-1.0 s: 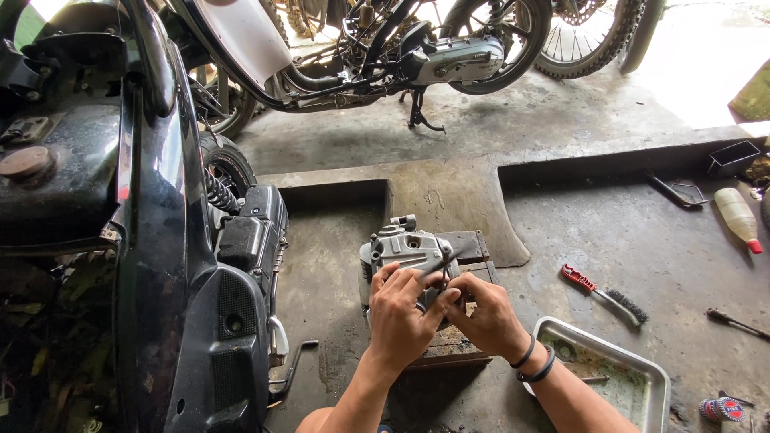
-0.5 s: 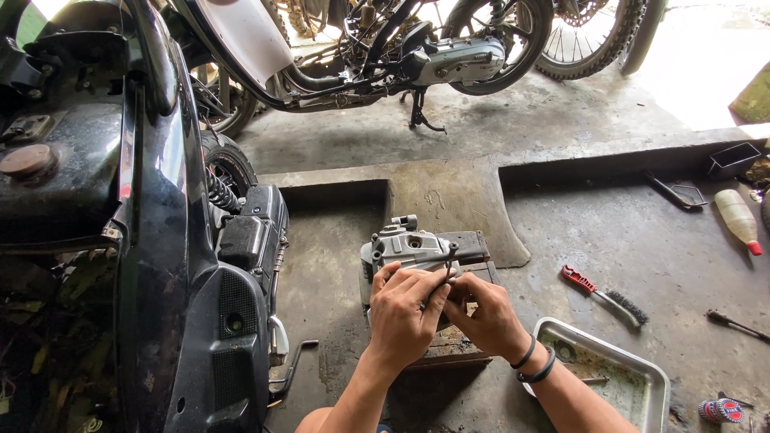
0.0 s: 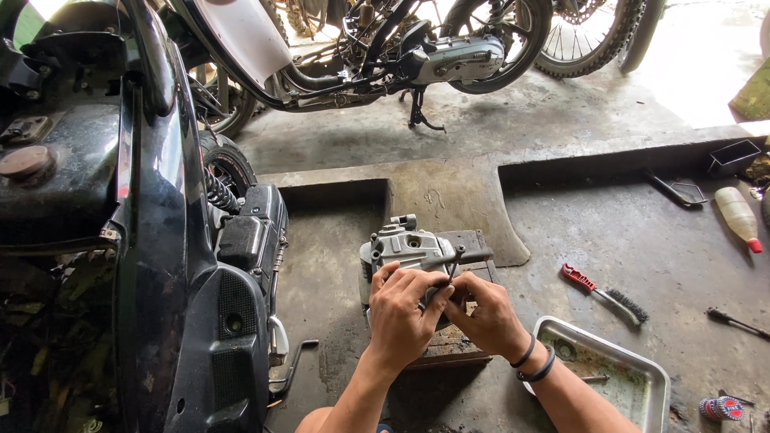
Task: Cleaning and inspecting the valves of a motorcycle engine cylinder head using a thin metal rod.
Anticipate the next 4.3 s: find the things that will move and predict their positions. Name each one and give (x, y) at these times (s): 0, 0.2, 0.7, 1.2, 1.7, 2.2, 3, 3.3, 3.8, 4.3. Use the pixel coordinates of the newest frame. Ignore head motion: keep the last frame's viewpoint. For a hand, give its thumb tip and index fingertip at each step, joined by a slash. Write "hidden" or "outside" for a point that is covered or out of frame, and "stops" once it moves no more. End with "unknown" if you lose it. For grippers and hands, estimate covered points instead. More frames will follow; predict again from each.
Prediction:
metal T-handle wrench: (451, 269) (451, 270) (451, 268) (452, 269) (449, 267) (459, 272) (524, 280) (536, 258) (542, 326) (568, 328)
left hand: (451, 289)/(448, 281) (452, 288)/(446, 279) (448, 287)/(446, 278) (452, 289)/(442, 280) (448, 286)/(447, 273) (438, 283)/(438, 270) (455, 290)/(456, 280) (451, 290)/(451, 282) (447, 289)/(450, 279) (414, 269)/(410, 257)
right hand: (443, 300)/(448, 297) (444, 299)/(449, 298) (443, 300)/(449, 299) (443, 298)/(448, 293) (443, 297)/(446, 288) (447, 293)/(442, 289) (492, 286)/(479, 278) (505, 271)/(496, 266) (469, 302)/(461, 296) (497, 283)/(491, 275)

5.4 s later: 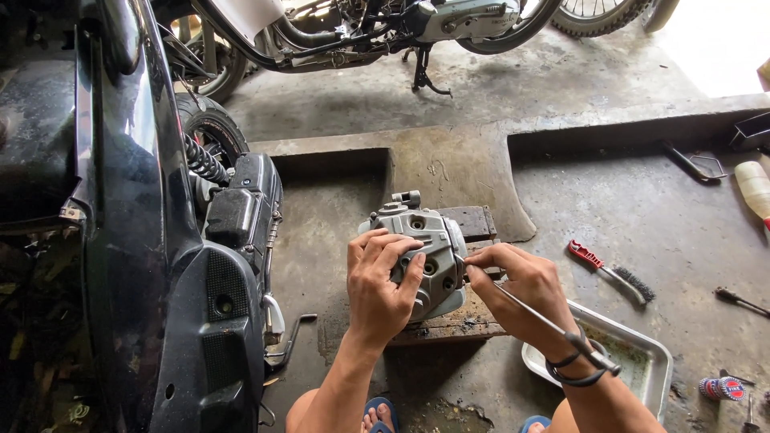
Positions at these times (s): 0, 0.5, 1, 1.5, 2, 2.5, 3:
metal T-handle wrench: (537, 315) (536, 316) (512, 333) (497, 335) (497, 331) (492, 341) (489, 336)
right hand: (474, 269)/(469, 267) (475, 270)/(471, 273) (464, 272)/(464, 270) (457, 272)/(460, 267) (456, 270)/(459, 267) (456, 275)/(459, 277) (454, 269)/(456, 268)

